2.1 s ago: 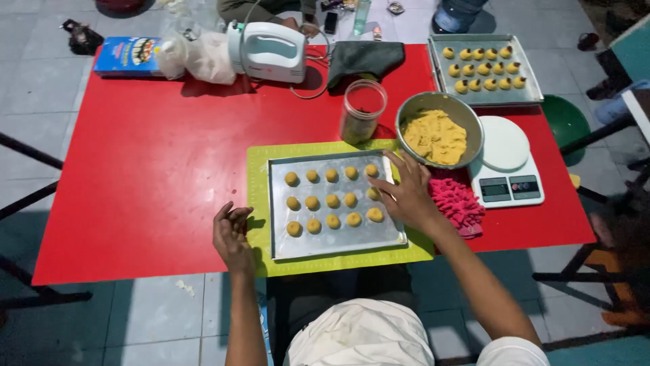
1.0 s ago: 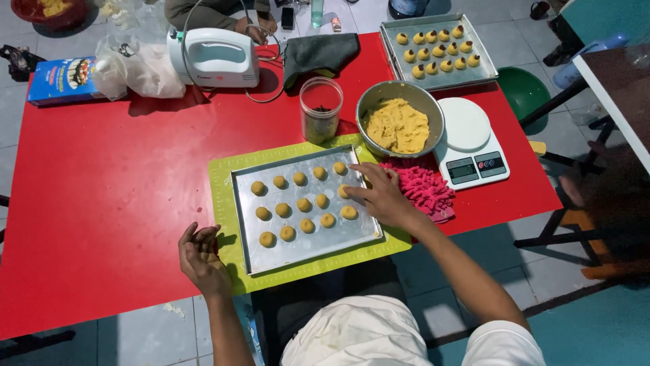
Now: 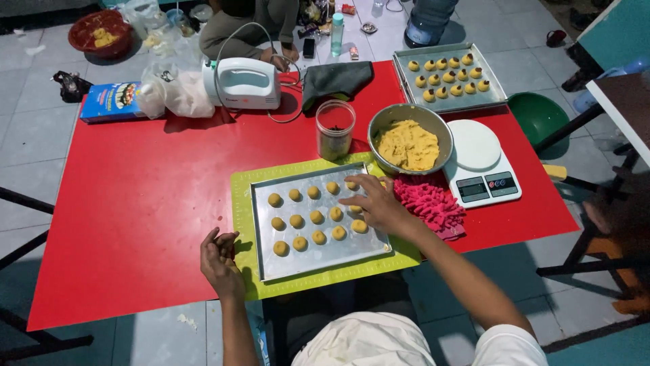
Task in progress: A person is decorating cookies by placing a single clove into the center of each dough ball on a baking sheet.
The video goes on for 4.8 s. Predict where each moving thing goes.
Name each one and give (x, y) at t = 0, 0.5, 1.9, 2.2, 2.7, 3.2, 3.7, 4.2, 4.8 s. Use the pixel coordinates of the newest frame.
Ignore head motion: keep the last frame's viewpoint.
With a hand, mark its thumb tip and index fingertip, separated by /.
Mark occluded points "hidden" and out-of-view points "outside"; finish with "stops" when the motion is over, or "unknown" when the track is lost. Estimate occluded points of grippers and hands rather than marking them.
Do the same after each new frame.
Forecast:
right hand: (361, 202)/(342, 207) (351, 212)/(331, 219) (321, 212)/(301, 220) (311, 214)/(291, 223) (302, 218)/(278, 222) (301, 224)/(277, 223) (372, 176)/(355, 183) (370, 185)/(353, 181) (356, 190)/(332, 190)

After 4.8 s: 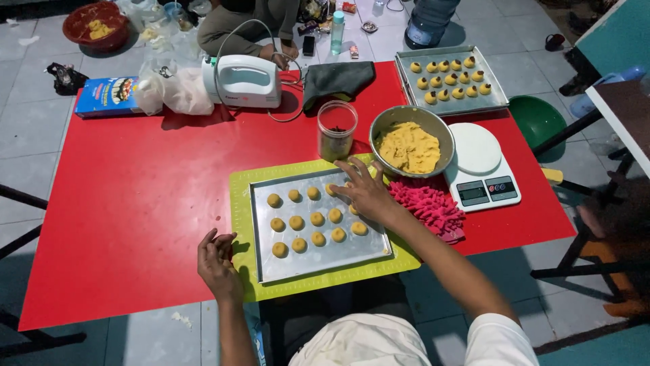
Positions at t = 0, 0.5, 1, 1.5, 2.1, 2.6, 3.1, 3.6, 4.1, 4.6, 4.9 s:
right hand: (356, 191)/(332, 191) (350, 200)/(317, 193) (337, 194)/(312, 191) (312, 191)/(295, 198) (300, 194)/(273, 201) (305, 176)/(283, 176) (336, 126)/(337, 133) (322, 147)/(331, 136) (349, 133)/(342, 119) (356, 128)/(342, 116) (337, 126)/(337, 129)

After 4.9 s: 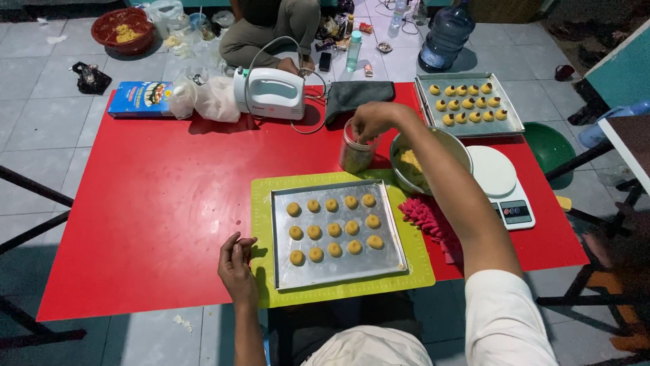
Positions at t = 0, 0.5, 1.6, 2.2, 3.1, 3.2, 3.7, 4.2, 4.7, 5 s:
dark brown clove: hidden (331, 153) (292, 207) stops
dark brown clove: hidden hidden hidden hidden hidden hidden hidden hidden (325, 175) (314, 204)
right hand: (363, 141)/(362, 143) (333, 153)/(332, 149) (297, 206)/(293, 205) (305, 202)/(290, 201) (371, 141)/(373, 144) (362, 141)/(364, 147) (353, 143)/(356, 141) (359, 138)/(358, 142) (332, 173)/(323, 171) (317, 202)/(312, 205)

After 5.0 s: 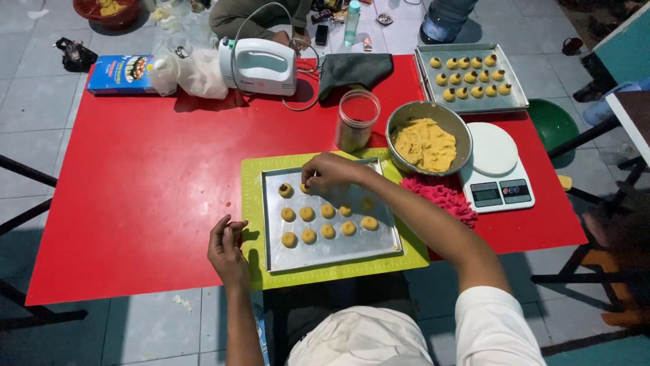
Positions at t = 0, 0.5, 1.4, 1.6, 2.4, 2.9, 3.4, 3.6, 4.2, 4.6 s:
dark brown clove: hidden hidden hidden hidden hidden hidden (330, 158) (325, 181) stops
right hand: (309, 182)/(305, 186) (312, 174)/(308, 171) (362, 113)/(351, 116) (364, 120)/(357, 123) (361, 113)/(369, 111) (359, 115)/(355, 117) (336, 155)/(329, 151) (327, 180)/(324, 179) (327, 180)/(324, 180) (333, 182)/(326, 181)

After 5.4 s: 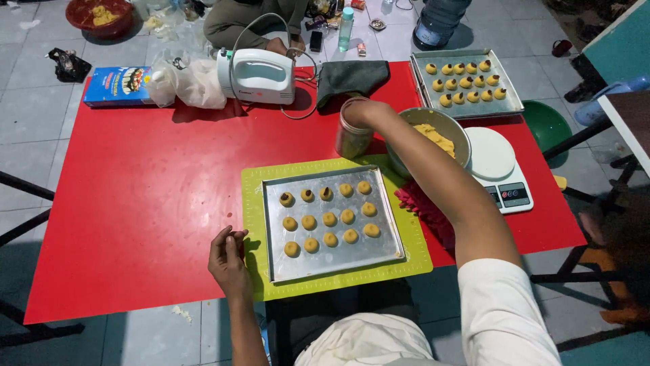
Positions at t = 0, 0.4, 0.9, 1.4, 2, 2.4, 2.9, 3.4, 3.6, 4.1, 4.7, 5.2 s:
dark brown clove: hidden hidden (351, 110) (347, 187) stops
dark brown clove: hidden hidden hidden hidden hidden hidden hidden hidden hidden hidden (364, 118) (368, 181)
right hand: (349, 124)/(353, 127) (350, 133)/(352, 127) (355, 119)/(355, 116) (356, 190)/(351, 189) (355, 188)/(348, 187) (351, 186)/(351, 188) (365, 111)/(359, 110) (348, 127)/(351, 124) (368, 125)/(366, 110) (363, 121)/(368, 119) (371, 122)/(364, 120) (374, 185)/(370, 180)

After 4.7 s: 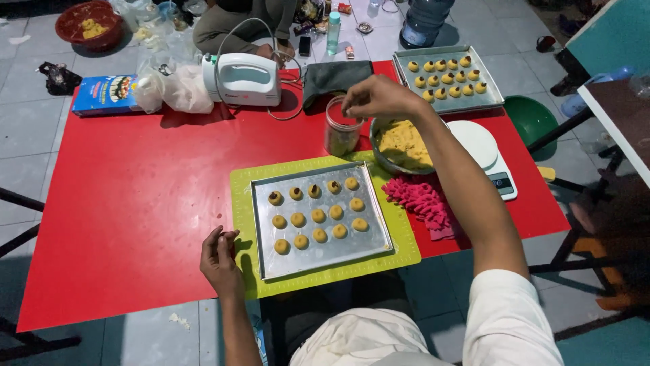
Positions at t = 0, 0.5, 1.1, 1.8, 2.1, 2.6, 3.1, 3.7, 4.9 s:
dark brown clove: (344, 114) (353, 176) (352, 180) (351, 181) (351, 181) (351, 181) (351, 181) (351, 181) hidden
dark brown clove: hidden (356, 193) (356, 193) (356, 193) (356, 193) (356, 193) (358, 193) (359, 186) (329, 192)
right hand: (350, 117)/(344, 115) (359, 180)/(355, 175) (363, 184)/(359, 180) (364, 182)/(351, 179) (367, 195)/(361, 196) (369, 188)/(364, 189) (365, 195)/(366, 191) (367, 189)/(364, 188) (335, 197)/(330, 188)

